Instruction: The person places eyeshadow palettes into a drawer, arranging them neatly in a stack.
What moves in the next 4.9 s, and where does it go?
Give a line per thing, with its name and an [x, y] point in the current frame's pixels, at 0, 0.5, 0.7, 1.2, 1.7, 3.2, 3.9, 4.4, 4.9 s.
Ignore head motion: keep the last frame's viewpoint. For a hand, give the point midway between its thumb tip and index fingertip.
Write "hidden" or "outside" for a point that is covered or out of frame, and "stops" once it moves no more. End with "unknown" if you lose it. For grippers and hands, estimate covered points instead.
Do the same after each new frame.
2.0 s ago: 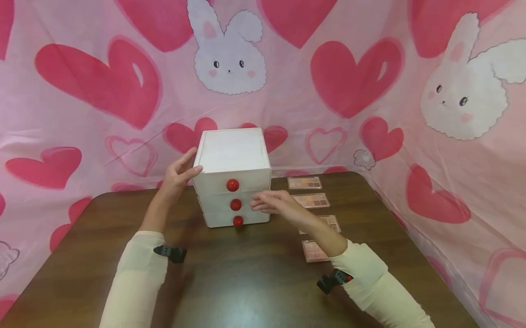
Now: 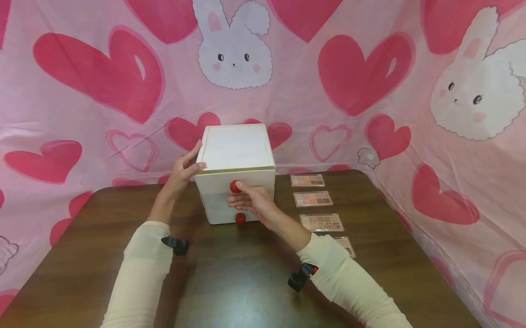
white drawer with red knob: [235, 181] [235, 184] [235, 186] [236, 191] [235, 198] [234, 212] stops
right hand: [231, 191] [232, 199] [231, 203] [232, 215] [232, 228] [251, 262] [319, 223] [326, 188] [323, 179]

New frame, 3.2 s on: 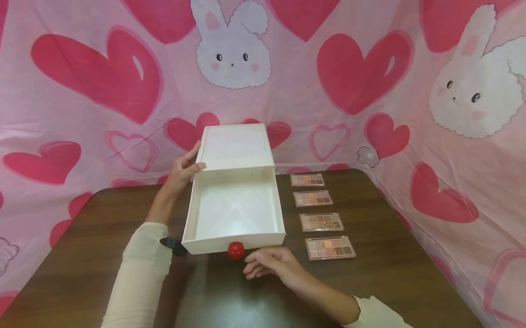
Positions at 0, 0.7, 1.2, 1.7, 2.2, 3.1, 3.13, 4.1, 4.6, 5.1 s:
right hand: [250, 262] [318, 222] [325, 187] [323, 178] [316, 179] [316, 180] [316, 180] [321, 177] [326, 178] [327, 181]

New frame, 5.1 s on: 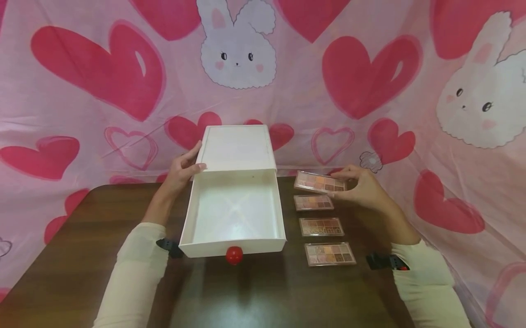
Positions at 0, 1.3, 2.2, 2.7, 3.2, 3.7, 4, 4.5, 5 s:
pink eyeshadow palette: [321, 183] [288, 193] [237, 201] [227, 208] [223, 211] stops
right hand: [331, 186] [299, 196] [249, 203] [235, 209] [230, 212] [232, 207] [243, 203] [273, 202] [308, 194]

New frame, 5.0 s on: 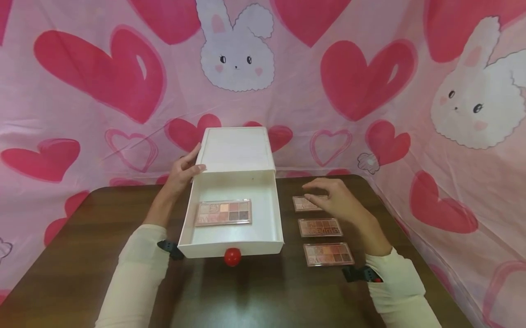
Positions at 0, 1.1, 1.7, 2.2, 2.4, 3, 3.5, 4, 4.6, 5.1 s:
pink eyeshadow palette: [311, 203] [313, 204] [312, 204] [312, 204] [312, 204] [313, 205] [314, 197] [312, 196] [315, 193] [315, 192]
right hand: [306, 195] [325, 203] [322, 205] [322, 206] [322, 206] [322, 207] [324, 200] [322, 199] [326, 197] [327, 195]

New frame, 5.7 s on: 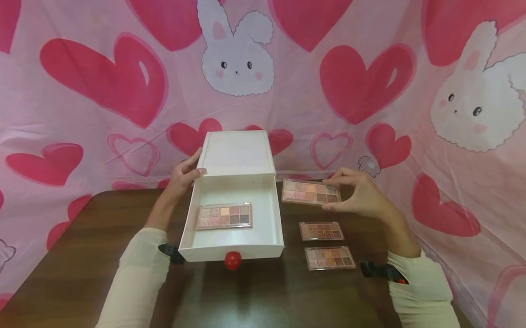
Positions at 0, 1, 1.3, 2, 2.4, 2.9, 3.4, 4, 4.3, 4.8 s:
pink eyeshadow palette: [311, 193] [273, 198] [259, 200] [228, 208] [224, 212] stops
right hand: [325, 197] [286, 203] [271, 205] [238, 211] [233, 216] [233, 217] [240, 214] [270, 199] [293, 201] [321, 207]

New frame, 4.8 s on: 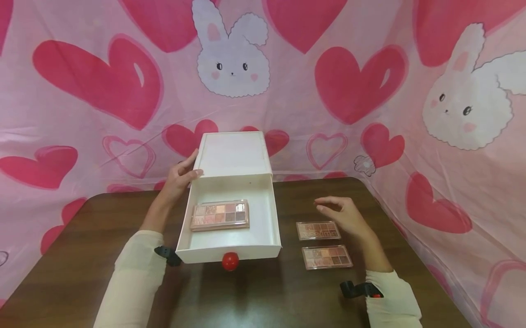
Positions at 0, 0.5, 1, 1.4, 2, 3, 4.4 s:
beige-brown eyeshadow palette: [318, 231] [318, 231] [319, 232] [320, 232] [320, 230] [321, 228] [322, 207]
right hand: [318, 206] [330, 223] [329, 233] [330, 232] [330, 232] [332, 231] [334, 210]

